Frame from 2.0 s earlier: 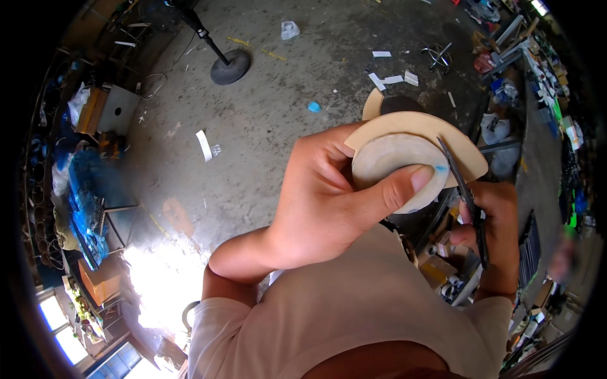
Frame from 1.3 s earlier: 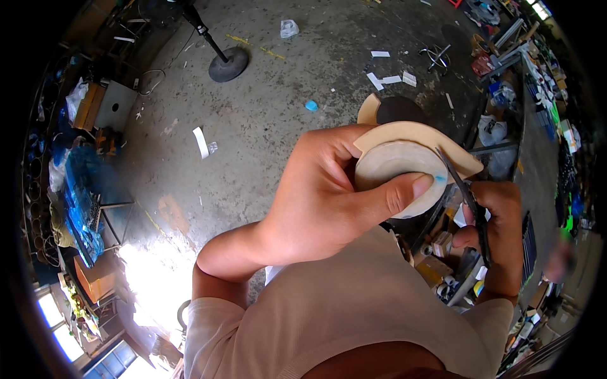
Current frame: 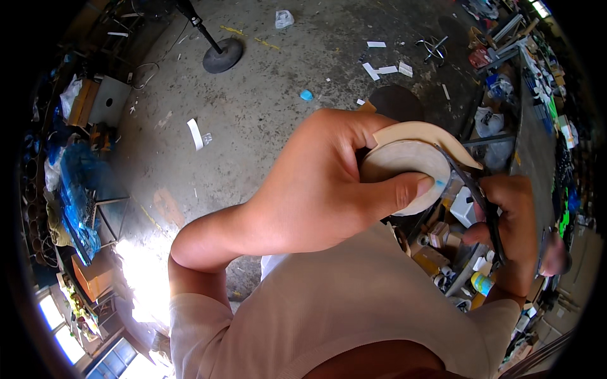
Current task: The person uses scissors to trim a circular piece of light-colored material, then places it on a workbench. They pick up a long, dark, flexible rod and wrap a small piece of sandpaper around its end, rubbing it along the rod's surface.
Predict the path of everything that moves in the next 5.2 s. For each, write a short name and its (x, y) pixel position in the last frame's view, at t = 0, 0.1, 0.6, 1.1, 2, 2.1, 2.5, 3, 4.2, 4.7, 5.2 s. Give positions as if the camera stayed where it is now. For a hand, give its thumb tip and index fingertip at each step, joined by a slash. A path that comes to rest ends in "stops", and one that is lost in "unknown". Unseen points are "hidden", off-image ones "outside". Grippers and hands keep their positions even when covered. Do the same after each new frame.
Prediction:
large black scissors: (477, 196) (475, 193) (475, 199) (475, 207) (471, 204) (479, 205) (543, 118) (511, 86) (451, 191) (459, 187) (464, 185)
off-white round pad with blue mark: (406, 177) (408, 179) (415, 194) (411, 201) (409, 200) (402, 188) (414, 168) (402, 130) (411, 123) (424, 153) (423, 158)
tan sandpaper disc with holes: (413, 139) (415, 141) (421, 158) (419, 165) (420, 168) (414, 157) (442, 158) (427, 139) (436, 93) (449, 119) (450, 122)
left hand: (424, 199)/(430, 157) (427, 200)/(434, 159) (434, 213)/(447, 180) (425, 221)/(435, 186) (413, 210)/(441, 186) (413, 201)/(432, 172) (418, 173)/(426, 166) (418, 139)/(412, 129) (442, 135)/(435, 111) (448, 166)/(449, 148) (445, 173)/(447, 151)
right hand: (452, 253)/(497, 212) (452, 258)/(492, 216) (451, 262)/(479, 214) (451, 263)/(494, 227) (458, 255)/(494, 222) (475, 250)/(495, 220) (459, 167)/(493, 141) (433, 127)/(465, 116) (428, 249)/(450, 201) (423, 248)/(438, 178) (431, 253)/(470, 205)

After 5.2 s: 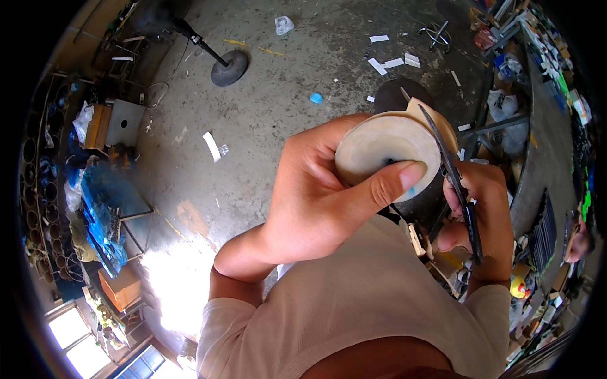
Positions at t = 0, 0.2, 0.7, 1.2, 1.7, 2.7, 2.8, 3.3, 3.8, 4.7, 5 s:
large black scissors: (456, 180) (460, 182) (463, 187) (467, 190) (471, 197) (473, 199) (477, 172) (488, 143) (455, 214) (443, 275) (470, 281)
off-white round pad with blue mark: (388, 158) (389, 161) (391, 165) (399, 173) (395, 177) (385, 180) (381, 177) (369, 135) (361, 126) (372, 208) (368, 218)
tan sandpaper disc with holes: (415, 115) (410, 117) (401, 124) (411, 137) (407, 142) (404, 150) hidden hidden hidden hidden hidden
curled tan sandpaper strip: hidden hidden (450, 145) (452, 147) (449, 149) (404, 138) (383, 149) (360, 161) (355, 163) stops
left hand: (413, 173)/(417, 147) (413, 176)/(414, 152) (417, 188)/(412, 160) (420, 201)/(415, 171) (412, 204)/(407, 175) (399, 202)/(396, 181) (397, 197)/(392, 176) (382, 137)/(391, 135) (367, 126)/(373, 127) (376, 208)/(372, 208) (370, 221)/(367, 218)
right hand: (419, 257)/(467, 201) (423, 257)/(472, 204) (429, 256)/(478, 209) (439, 266)/(481, 214) (442, 261)/(488, 217) (438, 242)/(485, 217) (447, 222)/(483, 198) (495, 160)/(461, 171) (465, 239)/(419, 226) (435, 274)/(438, 280) (460, 283)/(462, 287)

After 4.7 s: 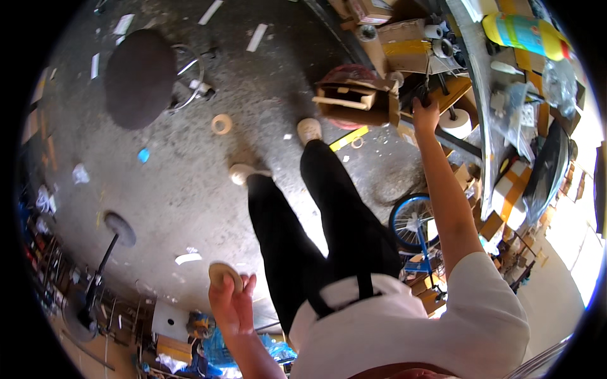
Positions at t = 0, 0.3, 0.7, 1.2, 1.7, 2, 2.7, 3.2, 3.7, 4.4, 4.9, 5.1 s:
large black scissors: (425, 87) (456, 45) (461, 45) hidden hidden hidden hidden hidden hidden hidden hidden hidden
off-white round pad with blue mark: (224, 278) (256, 225) (273, 199) (222, 246) outside outside outside hidden hidden hidden hidden hidden
tan sandpaper disc with holes: hidden hidden hidden (242, 219) (145, 367) outside (103, 371) hidden hidden hidden hidden hidden
left hand: (224, 276)/(226, 268) (260, 227)/(258, 222) (278, 203)/(273, 199) (235, 243)/(219, 216) (162, 375)/(154, 365) outside (115, 377)/(111, 371) unknown
right hand: (414, 98)/(426, 97) (449, 59)/(457, 60) (463, 54)/(464, 58) (261, 187)/(253, 187) (144, 369)/(146, 363) outside (98, 372)/(96, 367) unknown

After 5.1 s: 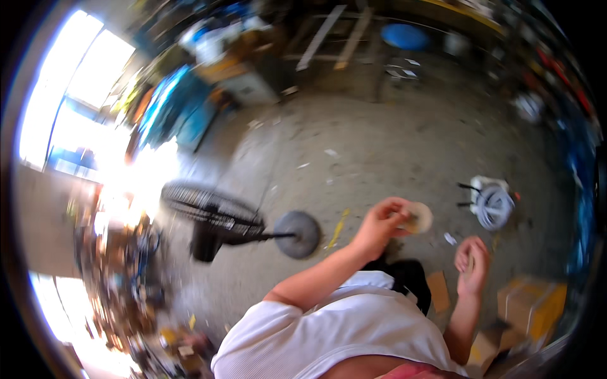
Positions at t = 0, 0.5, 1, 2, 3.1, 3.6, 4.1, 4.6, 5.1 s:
off-white round pad with blue mark: (415, 218) (522, 103) (517, 68) outside outside outside hidden hidden hidden
tan sandpaper disc with holes: (470, 262) (521, 127) hidden hidden outside outside outside outside outside
left hand: (408, 211)/(409, 207) (512, 108)/(508, 106) unknown
right hand: (473, 245)/(467, 250) (512, 120)/(510, 116) (514, 79)/(511, 80) (471, 2)/(472, 3) outside outside outside outside outside

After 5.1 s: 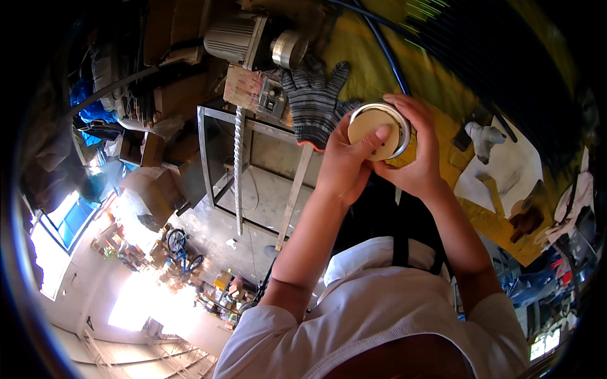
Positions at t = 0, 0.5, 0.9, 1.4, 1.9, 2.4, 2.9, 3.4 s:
tan sandpaper disc with holes: (375, 134) (394, 123) (367, 93) hidden hidden hidden hidden hidden
threaded metal ring: (379, 131) (397, 123) (367, 91) (304, 49) (301, 54) stops
left hand: (385, 127)/(377, 115) (379, 128)/(378, 114) (336, 112)/(322, 101) (269, 67)/(285, 32) (269, 59)/(280, 40) (269, 58)/(284, 37) (274, 47)/(287, 35) (270, 50)/(278, 42)
right hand: (377, 148)/(395, 99) (385, 152)/(419, 91) (361, 124)/(385, 57) (303, 76)/(309, 29) (296, 81)/(303, 38) (303, 82)/(299, 47) (292, 81)/(311, 34) (288, 84)/(315, 43)

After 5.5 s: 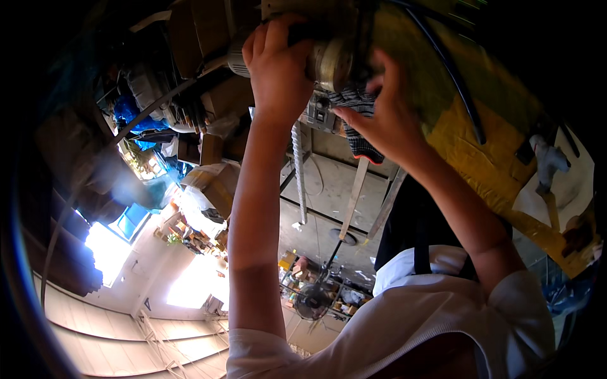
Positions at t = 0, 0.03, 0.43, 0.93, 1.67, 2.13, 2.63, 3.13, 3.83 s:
right hand: (338, 102)/(349, 82) (339, 98)/(358, 57) (354, 95)/(344, 132) (364, 93)/(345, 72) (330, 72)/(348, 52) (329, 90)/(335, 40) (361, 96)/(346, 75) (348, 94)/(349, 59) (330, 94)/(336, 37)

